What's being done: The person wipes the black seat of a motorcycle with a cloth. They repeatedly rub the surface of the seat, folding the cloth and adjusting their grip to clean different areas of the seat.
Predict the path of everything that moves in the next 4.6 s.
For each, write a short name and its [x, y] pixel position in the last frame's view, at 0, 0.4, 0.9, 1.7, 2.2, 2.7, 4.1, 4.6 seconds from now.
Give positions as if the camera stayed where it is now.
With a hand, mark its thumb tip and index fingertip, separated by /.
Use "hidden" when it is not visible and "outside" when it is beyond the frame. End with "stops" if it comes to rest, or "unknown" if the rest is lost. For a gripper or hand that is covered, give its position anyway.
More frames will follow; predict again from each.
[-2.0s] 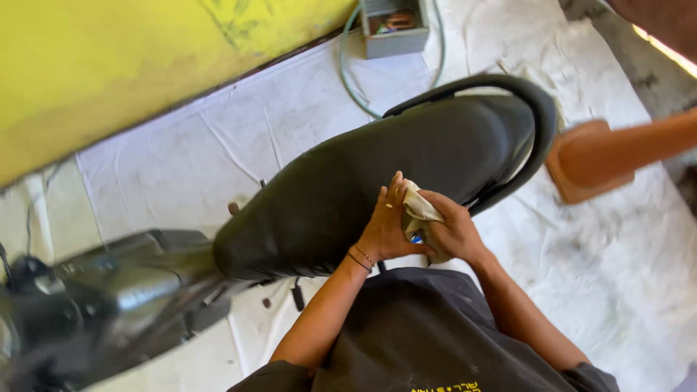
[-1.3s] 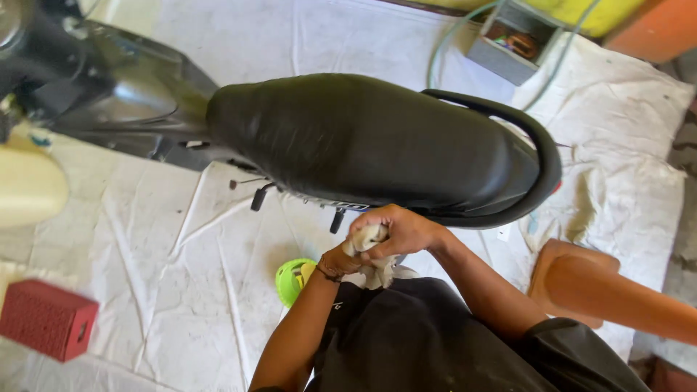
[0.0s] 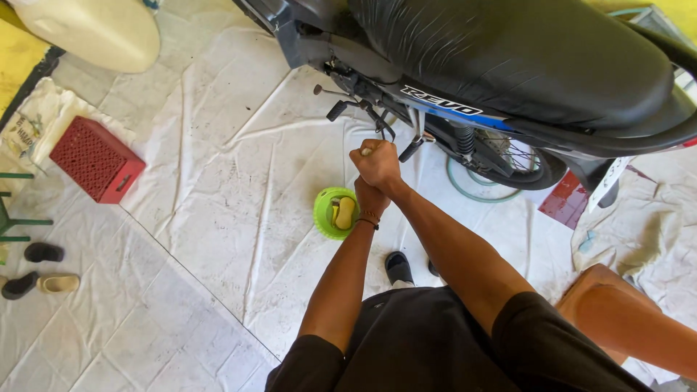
off-white cleaning cloth: [366, 151] [360, 136] [368, 136] [392, 179] [395, 176] [426, 196] [519, 45] [531, 33]
left hand: [417, 191]/[402, 169] [411, 171]/[389, 144] [408, 163]/[374, 133] [371, 159]/[371, 170] [371, 176]/[377, 157] [414, 154]/[417, 157] [480, 78]/[478, 78] [477, 26]/[504, 0]
right hand: [358, 155]/[360, 162] [354, 140]/[356, 146] [353, 140]/[359, 139] [395, 179]/[399, 162] [406, 180]/[412, 167] [410, 183]/[413, 158] [576, 71]/[580, 76] [581, 52]/[603, 12]

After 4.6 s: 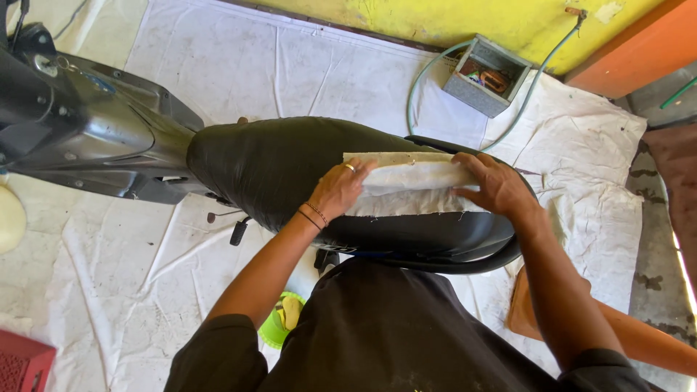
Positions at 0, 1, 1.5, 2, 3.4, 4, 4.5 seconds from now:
off-white cleaning cloth: [408, 183] [415, 188] [433, 174] [437, 145] [422, 188] [425, 200] [417, 202]
left hand: [361, 179]/[376, 160] [370, 157]/[378, 149] [381, 107]/[383, 108] [389, 78]/[390, 68] [365, 142]/[361, 134] [364, 210]/[360, 214] [370, 229]/[354, 218]
right hand: [453, 194]/[456, 158] [433, 173]/[439, 154] [473, 130]/[463, 130] [510, 75]/[501, 71] [457, 150]/[452, 144] [498, 209]/[494, 208] [484, 229]/[484, 220]

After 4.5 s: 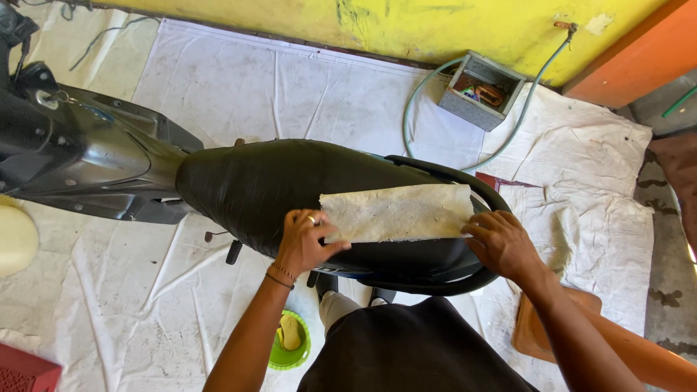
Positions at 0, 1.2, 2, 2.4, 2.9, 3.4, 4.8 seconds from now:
off-white cleaning cloth: [396, 213] [351, 214] [355, 252] [358, 254] [333, 236] [422, 209] [469, 265]
left hand: [350, 242]/[335, 231] [357, 221]/[349, 225] [377, 271]/[353, 216] [363, 239]/[357, 222] [338, 220]/[340, 202] [353, 176]/[354, 155] [381, 191]/[380, 164]
right hand: [465, 239]/[464, 230] [364, 229]/[365, 183] [372, 261]/[359, 230] [409, 257]/[370, 238] [332, 254]/[348, 232] [409, 224]/[426, 197] [451, 274]/[457, 265]

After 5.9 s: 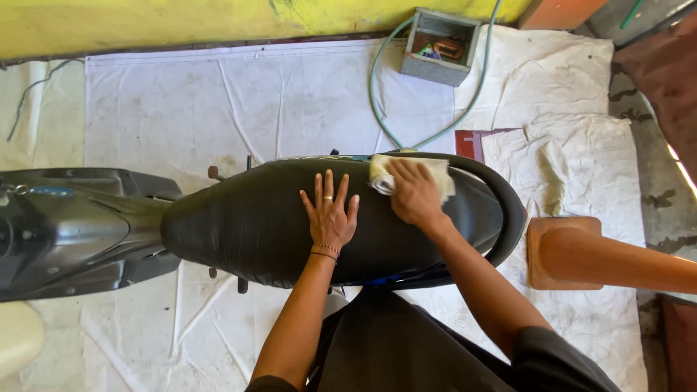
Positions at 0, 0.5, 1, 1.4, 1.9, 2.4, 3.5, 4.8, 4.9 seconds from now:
off-white cleaning cloth: [411, 176] [397, 285] [480, 212] [347, 262] [485, 280] [306, 303] [408, 242] [348, 179] [341, 166]
left hand: [357, 195]/[344, 173] [332, 196]/[329, 177] [324, 212]/[316, 189] [316, 208]/[315, 186] [310, 219]/[303, 190] [289, 213]/[288, 187] [284, 207]/[281, 188] [293, 197]/[282, 177] [294, 196]/[282, 176]
right hand: [397, 193]/[388, 163] [412, 310]/[382, 283] [459, 227]/[470, 200] [338, 299]/[329, 261] [456, 279]/[461, 282] [316, 301]/[312, 306] [392, 246]/[396, 255] [335, 202]/[323, 174] [330, 174]/[327, 157]

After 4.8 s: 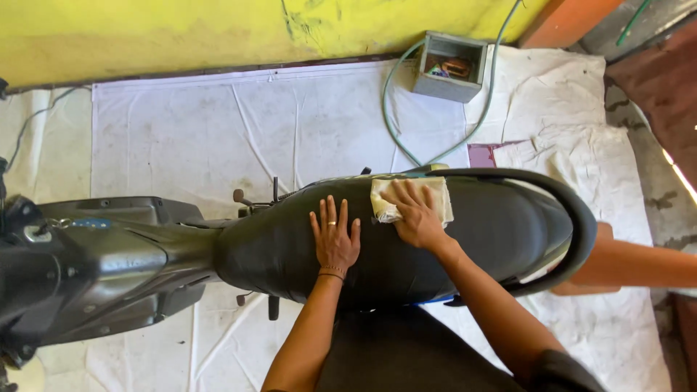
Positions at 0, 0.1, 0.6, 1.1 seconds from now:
off-white cleaning cloth: [412, 199] [411, 187] [405, 177] [380, 148]
right hand: [398, 223]/[387, 195] [401, 196]/[396, 179] [396, 188]/[399, 180] [381, 167]/[393, 161]

